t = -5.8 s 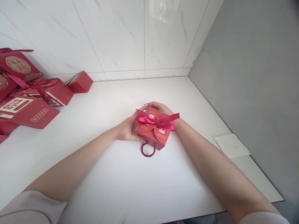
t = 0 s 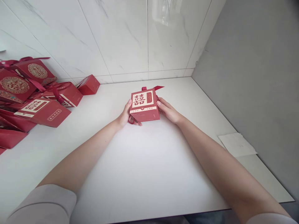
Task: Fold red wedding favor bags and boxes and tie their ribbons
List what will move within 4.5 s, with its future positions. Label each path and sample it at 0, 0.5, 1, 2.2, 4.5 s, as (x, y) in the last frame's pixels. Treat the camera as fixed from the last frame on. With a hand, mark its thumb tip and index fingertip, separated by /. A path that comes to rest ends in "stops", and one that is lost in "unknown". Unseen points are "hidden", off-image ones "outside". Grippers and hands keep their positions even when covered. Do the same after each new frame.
red favor box with bow and rope handles: (144, 106) (145, 105) (144, 105) (145, 106) (149, 112)

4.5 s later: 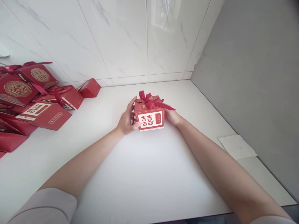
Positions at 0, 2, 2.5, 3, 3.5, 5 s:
red favor box with bow and rope handles: (149, 114) (149, 111) (154, 113) (144, 114) (135, 129) outside
right hand: (156, 104)/(149, 107) (154, 102)/(147, 106) (157, 103)/(155, 108) (154, 109)/(151, 108) (154, 109)/(154, 118) (161, 114)/(159, 115)

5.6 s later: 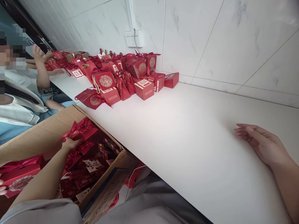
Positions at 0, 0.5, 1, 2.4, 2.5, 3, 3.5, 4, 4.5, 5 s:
red tapered favor box with ribbon bow: (144, 89) (144, 89) (145, 85) (240, 130) (237, 128) (239, 125) (235, 128) (236, 124) (231, 120) (231, 120)
right hand: (245, 128)/(239, 127) (241, 125)/(233, 124) (240, 122)/(231, 122) (268, 113)/(242, 112) (271, 112)/(254, 108) (266, 112)/(252, 114) (264, 113)/(248, 113) (261, 113)/(247, 114) (261, 119)/(247, 106) (260, 117)/(241, 111)

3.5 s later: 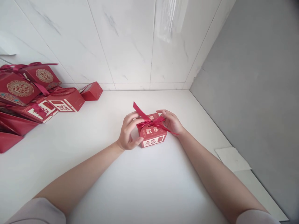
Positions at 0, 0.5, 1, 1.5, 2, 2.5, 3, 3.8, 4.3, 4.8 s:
red tapered favor box with ribbon bow: (152, 131) (153, 126) (150, 123) stops
left hand: (143, 139)/(146, 120) (149, 136)/(155, 127) (142, 129)/(138, 107) (142, 128)/(145, 114) stops
right hand: (162, 111)/(157, 112) (160, 112)/(156, 114) (160, 118)/(154, 107) (160, 117)/(152, 113) (159, 113)/(152, 113) stops

